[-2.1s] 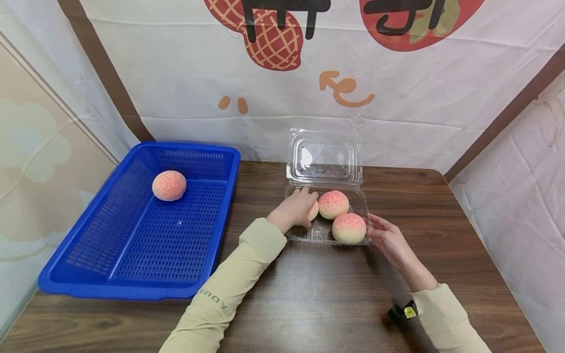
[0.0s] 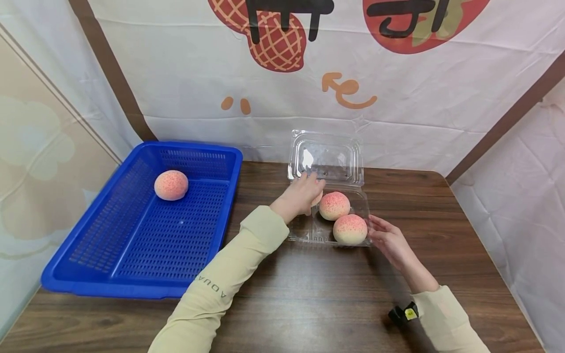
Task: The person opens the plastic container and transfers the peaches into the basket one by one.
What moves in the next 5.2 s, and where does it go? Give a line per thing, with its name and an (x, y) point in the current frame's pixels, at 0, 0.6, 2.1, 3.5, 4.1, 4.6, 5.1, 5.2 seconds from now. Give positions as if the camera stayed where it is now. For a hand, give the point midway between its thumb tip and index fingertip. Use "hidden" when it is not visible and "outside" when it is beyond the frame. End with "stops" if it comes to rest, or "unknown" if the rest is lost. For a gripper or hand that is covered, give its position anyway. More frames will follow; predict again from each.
pink and cream peach: (313, 196) (312, 190) (305, 178) hidden hidden (280, 169) (276, 166) (275, 166)
left hand: (304, 200) (303, 191) (296, 179) (284, 173) (277, 172) (275, 168) (270, 163) (269, 164)

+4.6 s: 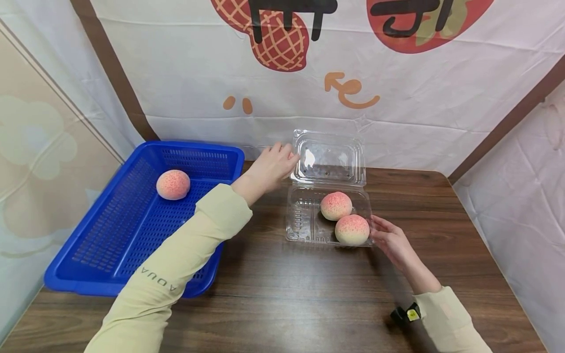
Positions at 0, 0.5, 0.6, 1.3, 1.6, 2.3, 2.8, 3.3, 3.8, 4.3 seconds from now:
pink and cream peach: (282, 169) (279, 167) (278, 166) (269, 161) (263, 160) (253, 158) (243, 157) (236, 156) (229, 159) (226, 162)
left hand: (277, 168) (272, 163) (271, 164) (262, 159) (254, 161) (245, 163) (235, 164) (227, 164) (222, 166) (218, 167)

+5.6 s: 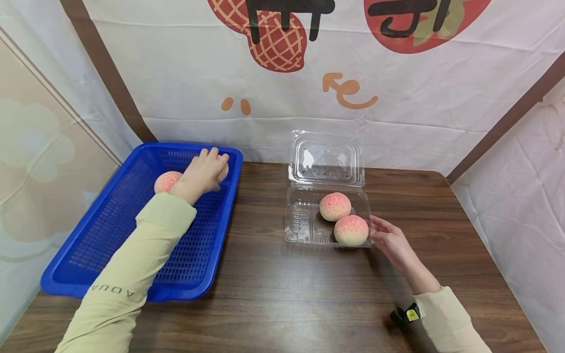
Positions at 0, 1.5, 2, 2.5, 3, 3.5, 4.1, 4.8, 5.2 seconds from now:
pink and cream peach: (219, 171) (217, 182) (217, 186) (212, 187) stops
left hand: (210, 176) (209, 185) (208, 189) (209, 181) (212, 174) (214, 172) (217, 166) (223, 162) (224, 160)

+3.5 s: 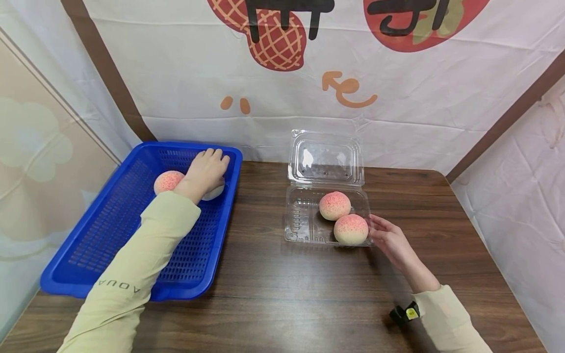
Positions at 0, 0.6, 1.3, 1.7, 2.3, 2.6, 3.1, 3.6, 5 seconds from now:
left hand: (213, 171) (217, 165) (222, 161) (224, 159) (230, 158) (233, 157) (241, 157) (250, 157) (269, 162)

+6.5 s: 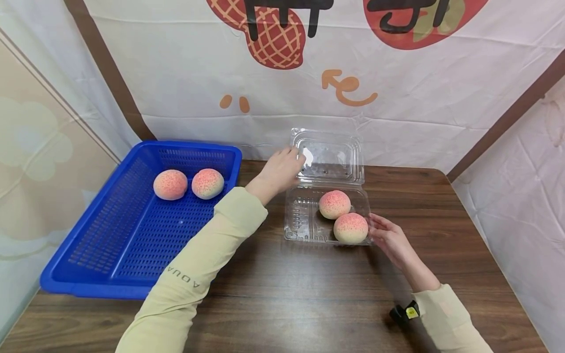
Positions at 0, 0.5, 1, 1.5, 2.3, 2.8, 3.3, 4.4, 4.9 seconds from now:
left hand: (289, 172) (295, 175) (301, 176) (305, 180) (314, 186) (319, 189) (323, 192) (333, 200) (336, 205)

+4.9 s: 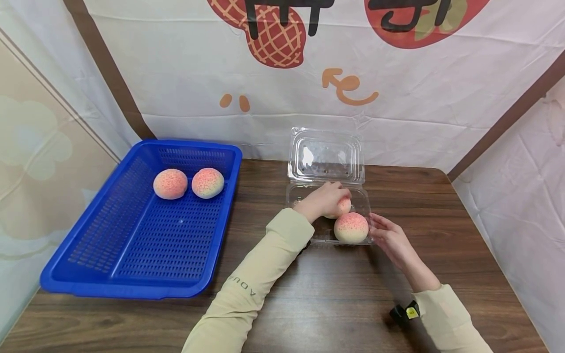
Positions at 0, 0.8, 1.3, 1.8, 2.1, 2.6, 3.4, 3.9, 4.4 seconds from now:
pink and cream peach: (338, 205) (336, 207) (328, 210) (323, 213) (322, 214) (321, 214) (323, 208) (322, 202) (322, 197)
left hand: (336, 204) (332, 207) (321, 208) (314, 213) (313, 214) (312, 214) (314, 208) (310, 204) (318, 192)

